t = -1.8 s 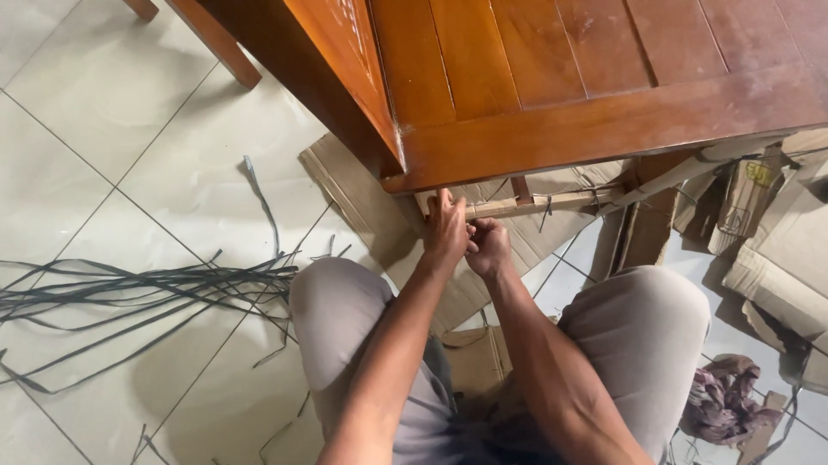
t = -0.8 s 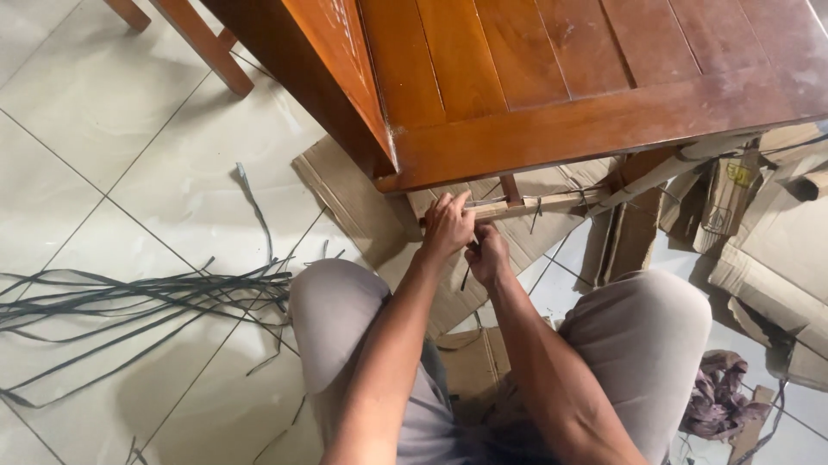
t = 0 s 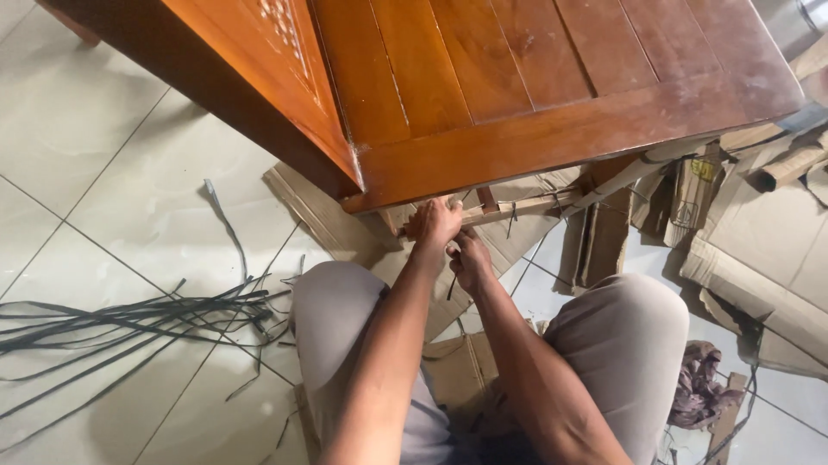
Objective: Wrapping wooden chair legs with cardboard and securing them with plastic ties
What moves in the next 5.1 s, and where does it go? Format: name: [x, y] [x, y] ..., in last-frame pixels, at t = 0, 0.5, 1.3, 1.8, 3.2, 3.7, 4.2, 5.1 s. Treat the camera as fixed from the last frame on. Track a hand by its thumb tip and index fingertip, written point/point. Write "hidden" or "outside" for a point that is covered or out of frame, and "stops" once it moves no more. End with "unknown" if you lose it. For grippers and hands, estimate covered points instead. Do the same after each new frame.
black plastic tie: [455, 240] [461, 227] [465, 228] [473, 228] [472, 225] [469, 225] [462, 236] [463, 227]
left hand: [455, 206]/[452, 207] [459, 216]/[457, 216] [467, 220]/[464, 223] [471, 230]/[475, 227] [465, 211]/[462, 222] [462, 216]/[460, 218] [456, 213]/[456, 215] [459, 208]/[455, 205]
right hand: [453, 233]/[452, 228] [457, 236]/[454, 231] [474, 249]/[473, 238] [475, 239]/[476, 232] [481, 228]/[480, 228] [480, 233]/[478, 233] [468, 264]/[462, 260] [463, 241]/[464, 238]

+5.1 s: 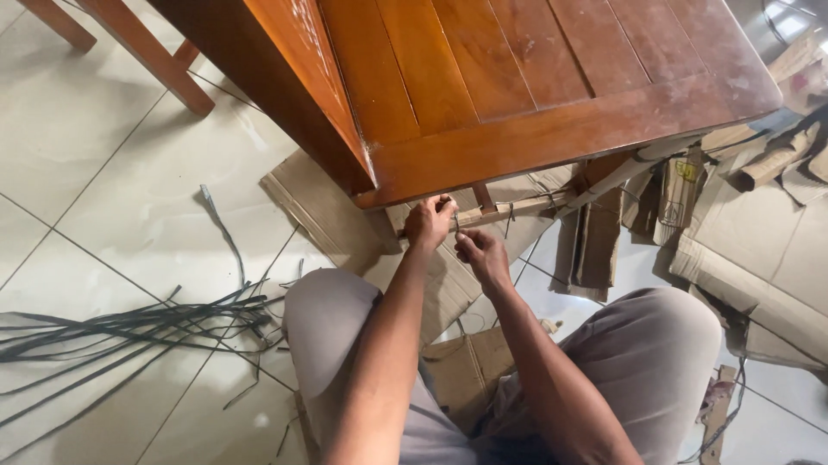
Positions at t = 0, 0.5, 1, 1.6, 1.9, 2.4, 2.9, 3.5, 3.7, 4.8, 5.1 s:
left hand: [453, 206]/[448, 203] [451, 203]/[449, 202] [457, 209]/[457, 209] [451, 220]/[463, 215] stops
right hand: [458, 236]/[458, 234] [459, 239]/[457, 241] [466, 220]/[467, 212] [462, 220]/[462, 218] [463, 221]/[463, 220] [461, 223]/[459, 215] [458, 224]/[458, 227] [469, 221]/[467, 216] [469, 218]/[469, 215] [461, 225]/[462, 219] [462, 224]/[462, 220]

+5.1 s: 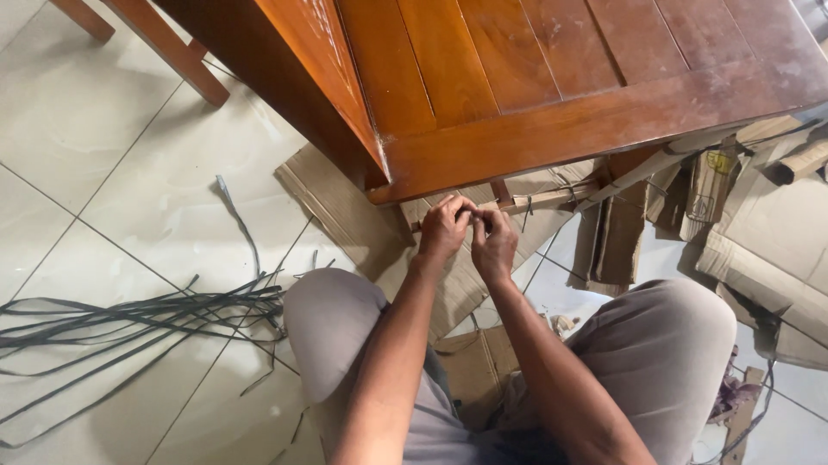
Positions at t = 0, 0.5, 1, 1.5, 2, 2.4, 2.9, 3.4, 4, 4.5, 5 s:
black plastic tie: [474, 214] [472, 213] [475, 212] [470, 220] [471, 230] [472, 243] [495, 241] stops
left hand: [467, 215]/[474, 214] [470, 214]/[469, 213] [470, 214]/[470, 214] [466, 212]/[466, 212] [465, 213]/[465, 213] [467, 214]/[470, 213] [448, 233]/[460, 222] [376, 291]/[381, 287] [420, 308]/[398, 297] [410, 303]/[404, 288] [372, 321]/[372, 321]
right hand: [475, 219]/[475, 214] [475, 216]/[474, 214] [473, 217]/[475, 213] [471, 226]/[476, 222] [470, 241]/[471, 242] [467, 263]/[469, 261] [457, 290]/[457, 285] [439, 298]/[438, 294] [438, 306]/[438, 300] [433, 306]/[433, 298] [428, 307]/[426, 298]

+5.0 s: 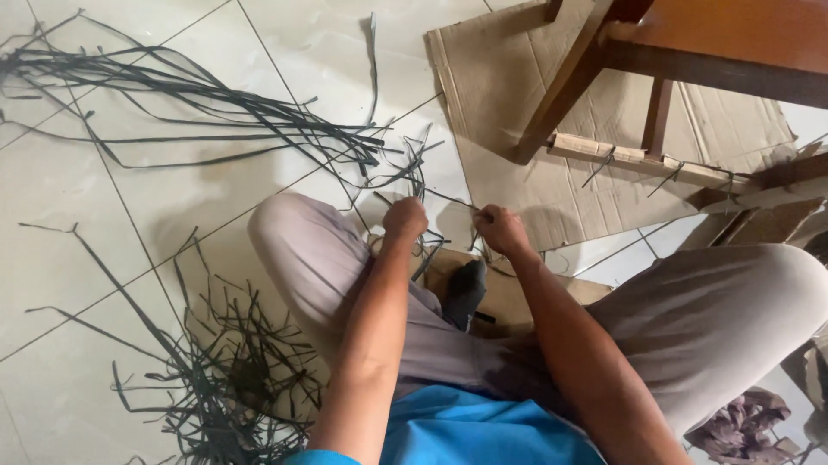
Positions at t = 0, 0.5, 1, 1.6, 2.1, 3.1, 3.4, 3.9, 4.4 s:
black plastic tie: hidden hidden hidden hidden hidden hidden [478, 203] [512, 172] [489, 184]
small bunch of short black ties: [414, 181] [414, 181] [418, 183] [422, 190] [417, 171] [410, 174] [414, 173] [406, 168] [406, 164]
left hand: [419, 213]/[417, 216] [436, 231]/[440, 237] [433, 230]/[436, 230] [450, 214]/[446, 222] [474, 185]/[473, 185] [416, 198]/[411, 199] [446, 201]/[452, 204] [421, 194]/[422, 194] [425, 188]/[418, 187]
right hand: [477, 222]/[477, 217] [475, 223]/[475, 217] [475, 222]/[476, 217] [478, 221]/[478, 218] [481, 196]/[478, 195] [519, 207]/[522, 197] [500, 206]/[509, 179] [530, 186]/[522, 192] [512, 186]/[498, 193]

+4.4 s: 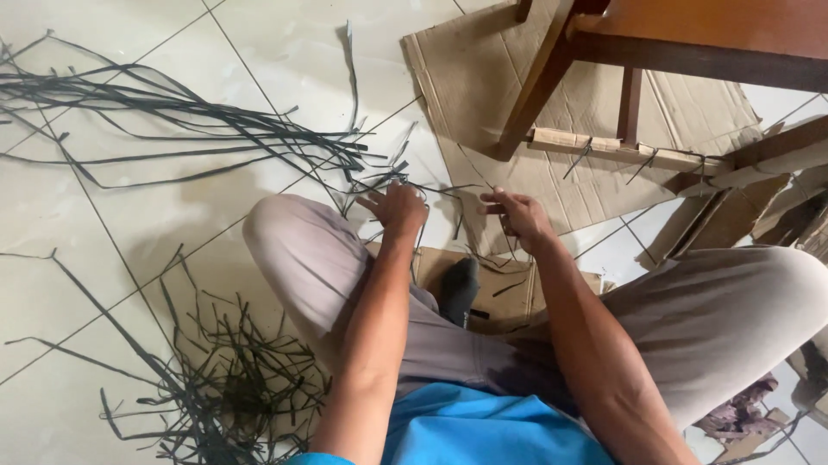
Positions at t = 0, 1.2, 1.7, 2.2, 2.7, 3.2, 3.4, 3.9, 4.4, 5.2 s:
black plastic tie: [476, 189] [528, 180] [549, 175] [535, 165] [543, 154] [545, 155] [557, 135] [555, 129] [554, 128] [545, 134]
left hand: [413, 197]/[407, 197] [518, 161]/[515, 161] [540, 140]/[547, 134] [528, 149]/[542, 132] [542, 141]/[551, 136] [543, 139]/[549, 139] [545, 141]/[551, 139] [548, 140]/[551, 140] [549, 131]/[548, 130] [541, 138]/[539, 138]
right hand: [499, 189]/[487, 197] [537, 193]/[537, 201] [552, 194]/[551, 199] [539, 156]/[533, 154] [536, 153]/[533, 151] [540, 163]/[535, 166] [571, 130]/[571, 132] [562, 109]/[568, 122] [576, 142]/[562, 156] [526, 169]/[529, 160]

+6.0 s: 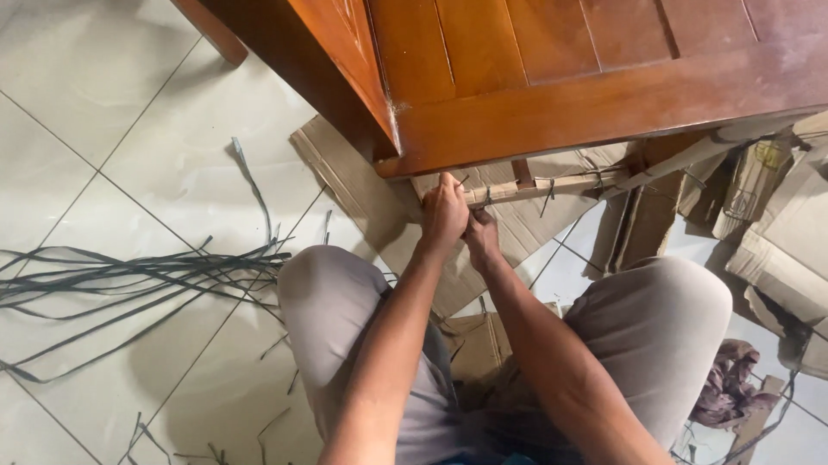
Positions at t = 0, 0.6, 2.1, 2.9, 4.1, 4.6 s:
black plastic tie: [462, 185] [461, 187] [472, 187] [466, 194] [472, 211] [467, 206]
left hand: [457, 192]/[458, 189] [456, 191]/[459, 189] [463, 193]/[469, 189] [471, 190]/[464, 191] [472, 193]/[474, 193] [465, 188]/[467, 188]
right hand: [463, 205]/[460, 213] [466, 223]/[463, 216] [470, 194]/[476, 192] [469, 196]/[468, 197] [471, 220]/[465, 210] [464, 218]/[463, 206]

